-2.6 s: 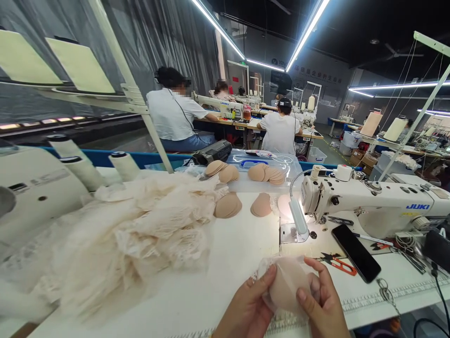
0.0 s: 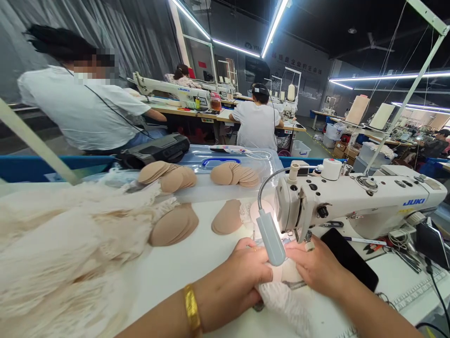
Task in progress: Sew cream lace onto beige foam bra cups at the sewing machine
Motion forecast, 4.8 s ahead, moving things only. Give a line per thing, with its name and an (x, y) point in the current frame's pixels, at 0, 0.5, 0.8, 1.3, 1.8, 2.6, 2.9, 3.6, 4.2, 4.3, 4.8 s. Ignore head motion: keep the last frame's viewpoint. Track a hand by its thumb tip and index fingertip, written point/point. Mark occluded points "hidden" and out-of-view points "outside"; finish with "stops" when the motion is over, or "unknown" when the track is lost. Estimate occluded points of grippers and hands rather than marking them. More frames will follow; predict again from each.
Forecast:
lace-covered beige bra cup: (280, 286) (279, 285) (281, 277) (284, 268) (285, 264) (281, 276) (282, 273) (281, 268) stops
left hand: (256, 285)/(263, 298) (261, 272)/(264, 292) (270, 261)/(277, 272) (274, 255)/(281, 265) (276, 257)/(292, 259) (252, 284)/(266, 283) unknown
right hand: (299, 259)/(286, 264) (289, 282)/(286, 293) (295, 273)/(288, 287) (303, 257)/(292, 259) (303, 253)/(294, 253) (304, 257)/(292, 263) (300, 263)/(285, 263) (302, 260)/(286, 254) (304, 251)/(292, 249) (304, 251)/(293, 251) (301, 271)/(297, 282)

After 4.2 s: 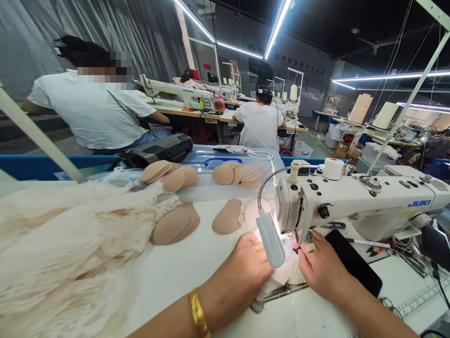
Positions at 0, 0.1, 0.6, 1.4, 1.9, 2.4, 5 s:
lace-covered beige bra cup: (283, 268) (283, 268) (283, 268) (270, 254) (263, 249) (268, 250) hidden
left hand: (269, 258)/(282, 272) (268, 259)/(281, 272) (267, 282)/(275, 294) (261, 238)/(270, 244) (250, 256)/(241, 271) (266, 269)/(279, 270) (22, 234)/(26, 241)
right hand: (305, 252)/(293, 250) (305, 252)/(293, 252) (302, 272)/(298, 284) (298, 265)/(293, 272) stops

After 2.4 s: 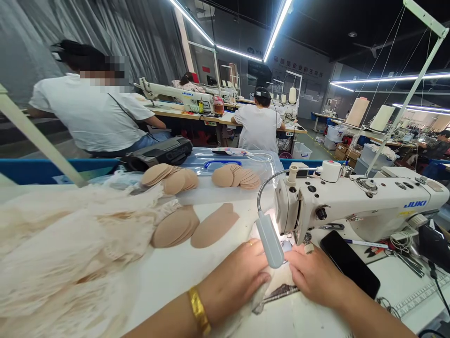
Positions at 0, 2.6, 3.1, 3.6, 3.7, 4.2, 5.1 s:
red thread snips: hidden (334, 284) (334, 284) (320, 275) (316, 281) outside (344, 298)
left hand: (266, 271)/(278, 272) (27, 239)/(30, 245) unknown

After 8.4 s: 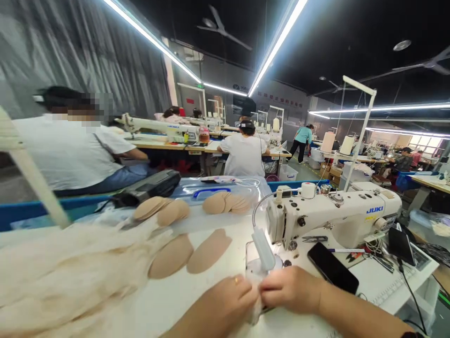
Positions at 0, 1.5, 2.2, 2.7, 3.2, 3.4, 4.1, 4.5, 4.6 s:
cream lace piece: (256, 296) (264, 303) (255, 306) (256, 283) outside outside outside outside outside
beige foam bra cup: (257, 285) (268, 284) (268, 283) (260, 274) outside outside outside outside outside
right hand: (263, 302)/(266, 303) (284, 287)/(278, 295) (287, 281)/(283, 289) (280, 283)/(276, 287) outside/(258, 312) outside/(269, 304) outside/(275, 297) outside/(278, 292) outside/(276, 294)

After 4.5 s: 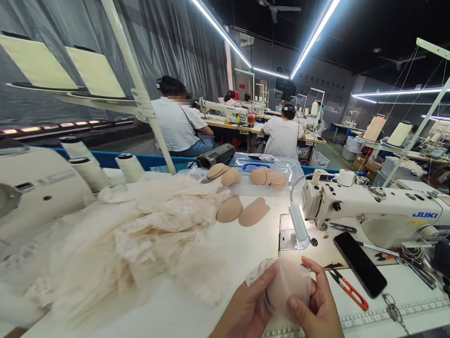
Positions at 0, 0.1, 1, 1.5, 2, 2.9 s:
cream lace piece: (278, 284) (280, 284) (289, 279) (294, 279) (298, 271) (299, 257)
beige foam bra cup: (288, 288) (289, 288) (296, 265) (297, 265) (297, 257) (298, 251)
left hand: (278, 266)/(280, 264) (285, 264)/(288, 266) (281, 275)/(277, 281) unknown
right hand: (294, 299)/(302, 259) (292, 301)/(301, 260) (313, 252)/(306, 262) (312, 249)/(300, 254) (310, 250)/(300, 253) (318, 255)/(309, 257)

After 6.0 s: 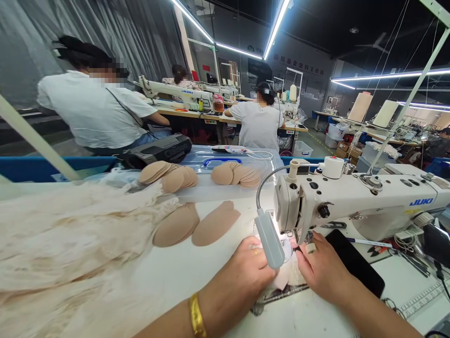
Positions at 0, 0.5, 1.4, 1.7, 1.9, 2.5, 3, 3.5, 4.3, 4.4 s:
cream lace piece: (285, 269) (281, 268) (264, 249) (262, 243) stops
beige foam bra cup: (283, 272) (269, 254) (261, 235) (264, 232) stops
cream lace piece: hidden hidden (140, 325) (140, 325) (140, 325) outside outside outside outside outside
beige foam bra cup: (214, 224) (214, 224) (214, 224) (214, 224) (214, 224) (214, 224) (214, 224) (214, 227) (231, 329) (230, 333)
left hand: (267, 266)/(279, 281) (268, 278)/(279, 293) (264, 298)/(268, 310) unknown
right hand: (302, 252)/(291, 250) (300, 273)/(294, 284) (301, 263)/(297, 272) (302, 268)/(295, 280) (292, 296)/(280, 307) outside/(221, 337) (234, 336)/(250, 337) (250, 277)/(258, 290) (258, 302)/(257, 302) (241, 335)/(249, 326)

